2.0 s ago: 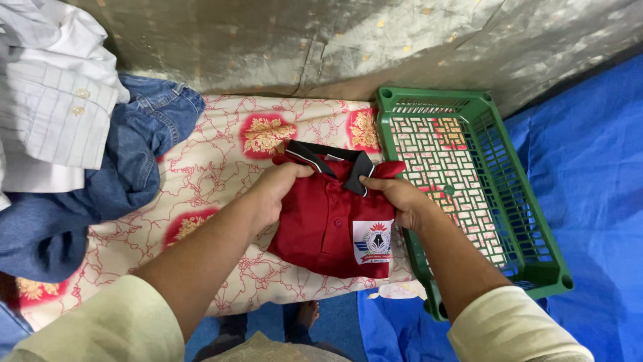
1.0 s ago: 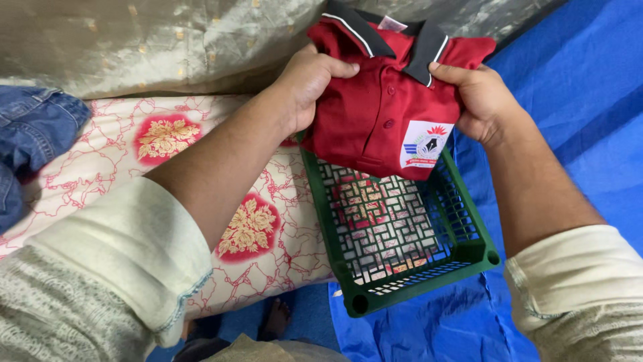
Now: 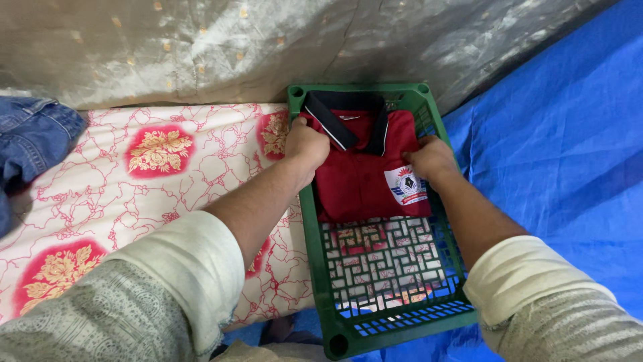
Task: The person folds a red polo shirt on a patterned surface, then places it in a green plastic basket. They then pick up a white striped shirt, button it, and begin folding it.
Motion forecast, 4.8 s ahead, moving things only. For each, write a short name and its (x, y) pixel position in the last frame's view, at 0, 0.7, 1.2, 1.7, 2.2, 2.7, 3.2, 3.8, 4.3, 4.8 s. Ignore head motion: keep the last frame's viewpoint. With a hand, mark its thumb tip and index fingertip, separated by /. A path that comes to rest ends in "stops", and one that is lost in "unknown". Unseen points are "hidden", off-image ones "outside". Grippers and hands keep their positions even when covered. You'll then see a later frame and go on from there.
red polo shirt: (366, 163) (368, 160) (369, 162) (365, 162) (368, 168) (313, 193) stops
left hand: (317, 139)/(304, 115) (343, 182)/(346, 139) (349, 193)/(345, 141) (340, 220)/(353, 178) (290, 185)/(300, 173) (205, 217)/(203, 197) (96, 223)/(110, 207) outside (6, 224)/(12, 209) (106, 207)/(92, 176)
right hand: (405, 154)/(420, 144) (387, 164)/(402, 143) (383, 190)/(406, 162) (376, 201)/(393, 171) (324, 185)/(321, 144) outside outside outside (222, 87)/(187, 68) (115, 162)/(134, 158)

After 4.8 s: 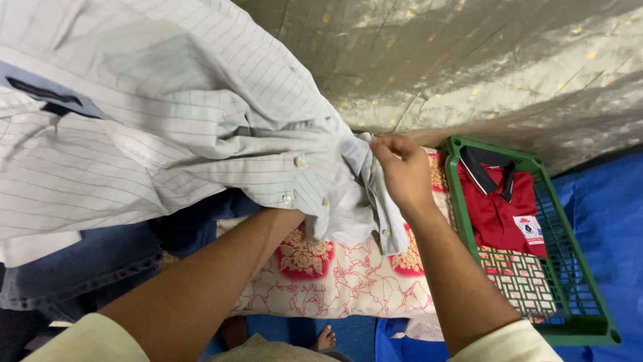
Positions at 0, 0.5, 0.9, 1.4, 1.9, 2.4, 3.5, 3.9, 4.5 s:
white striped button-up shirt: (181, 131) (186, 111) (228, 147) (238, 140) (245, 148) (260, 148) (246, 162) (247, 165) (273, 161)
left hand: (344, 174)/(332, 151) (343, 188)/(327, 164) (372, 138)/(365, 135) (415, 145)/(414, 179) (400, 159)/(401, 164) (429, 137)/(416, 151) (375, 117)/(371, 115) (380, 105)/(366, 130) (362, 160)/(365, 124)
right hand: (374, 146)/(373, 147) (380, 116)/(371, 108) (451, 192)/(441, 184) (396, 203)/(410, 183) (440, 173)/(422, 176) (433, 195)/(407, 199) (447, 155)/(462, 144) (413, 148)/(408, 162) (539, 133)/(497, 126)

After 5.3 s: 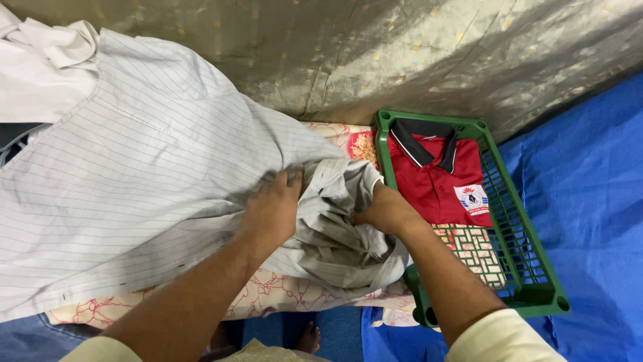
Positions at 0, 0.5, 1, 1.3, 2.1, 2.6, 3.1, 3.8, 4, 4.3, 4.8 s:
white striped button-up shirt: (206, 186) (232, 193) (267, 210) (266, 198) (289, 200) (288, 202) (282, 202) (279, 193) (284, 198) (301, 204) (292, 203)
left hand: (293, 218)/(297, 169) (318, 181)/(314, 166) (327, 172)/(301, 121) (375, 170)/(361, 153) (393, 147)/(412, 106) (341, 138)/(342, 132) (309, 101)/(310, 101) (389, 186)/(410, 131) (393, 164)/(417, 131) (406, 149)/(438, 136) (394, 116)/(389, 129)
right hand: (353, 223)/(374, 194) (417, 138)/(420, 114) (440, 154)/(440, 146) (441, 117)/(425, 118) (430, 174)/(420, 149) (429, 178)/(429, 174) (455, 166)/(464, 166) (467, 138)/(434, 149) (468, 142)/(426, 149) (441, 197)/(432, 151) (450, 168)/(441, 168)

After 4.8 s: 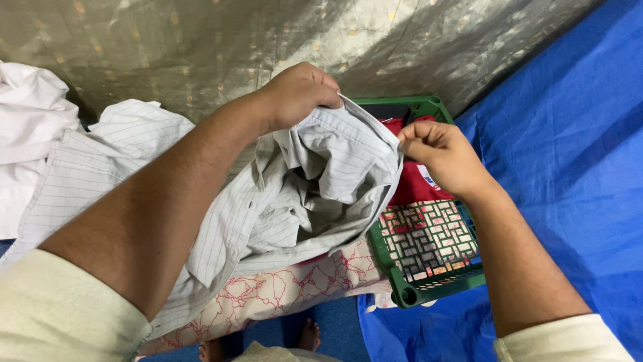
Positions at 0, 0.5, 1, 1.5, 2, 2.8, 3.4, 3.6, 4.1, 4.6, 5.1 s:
white striped button-up shirt: (256, 206) (246, 213) (228, 210) (200, 217) (212, 214) (242, 155) (207, 173) (230, 161) (246, 107) (233, 120) (286, 195)
left hand: (339, 103)/(337, 117) (305, 48)/(308, 43) (232, 59)/(239, 49) (223, 77)/(242, 84) (211, 78)/(220, 93) (174, 58)/(184, 76) (336, 126)/(317, 86) (303, 215)/(291, 181) (254, 126)/(247, 106) unknown
right hand: (405, 146)/(397, 147) (368, 156)/(343, 157) (277, 202)/(282, 181) (303, 92)/(304, 80) (308, 69)/(298, 76) (430, 77)/(424, 80) (330, 100)/(313, 99) (378, 54)/(348, 51) outside (411, 85)/(400, 80) (420, 153)/(418, 152)

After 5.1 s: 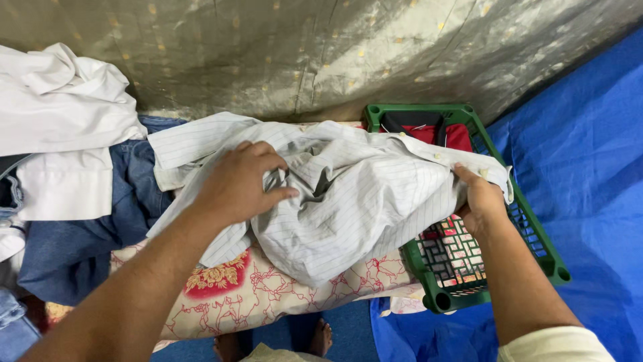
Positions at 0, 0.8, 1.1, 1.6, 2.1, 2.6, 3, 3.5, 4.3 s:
white striped button-up shirt: (321, 196) (339, 167) (344, 175) (351, 171) (351, 150) (344, 138) (328, 164) (331, 125) (318, 173)
left hand: (287, 197)/(280, 172) (309, 120)/(297, 103) (360, 187)/(354, 159) (395, 138)/(373, 112) (330, 120)/(330, 109) (296, 40)/(312, 27) (277, 168)/(277, 152) outside (209, 202)/(208, 158)
right hand: (457, 166)/(454, 164) (555, 123)/(489, 107) (560, 77)/(489, 96) (536, 90)/(459, 83) (558, 57)/(473, 64) (551, 49)/(489, 45) (572, 87)/(530, 65) (567, 82)/(520, 66) (455, 166)/(443, 170)

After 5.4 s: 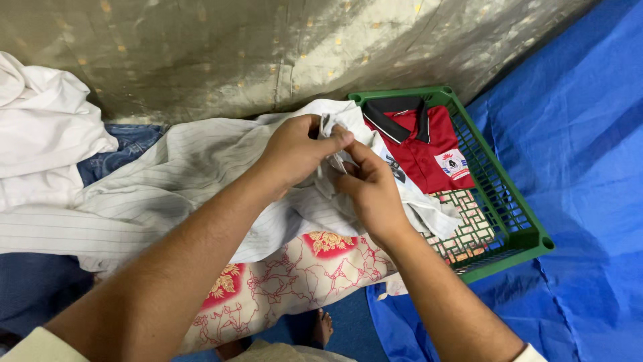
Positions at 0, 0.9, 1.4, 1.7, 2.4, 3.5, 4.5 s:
white striped button-up shirt: (241, 181) (264, 201) (279, 201) (258, 195) (226, 197) (263, 215) (243, 217)
left hand: (349, 137)/(342, 138) (325, 196)/(331, 191) (359, 157)/(365, 143) (388, 195)/(407, 181) (396, 233)/(420, 215) (336, 139)/(323, 122) (354, 164)/(350, 158)
right hand: (337, 183)/(328, 140) (458, 114)/(474, 105) (478, 130)/(485, 131) (397, 137)/(387, 122) (331, 98)/(309, 87) (396, 143)/(388, 140) (363, 153)/(361, 178)

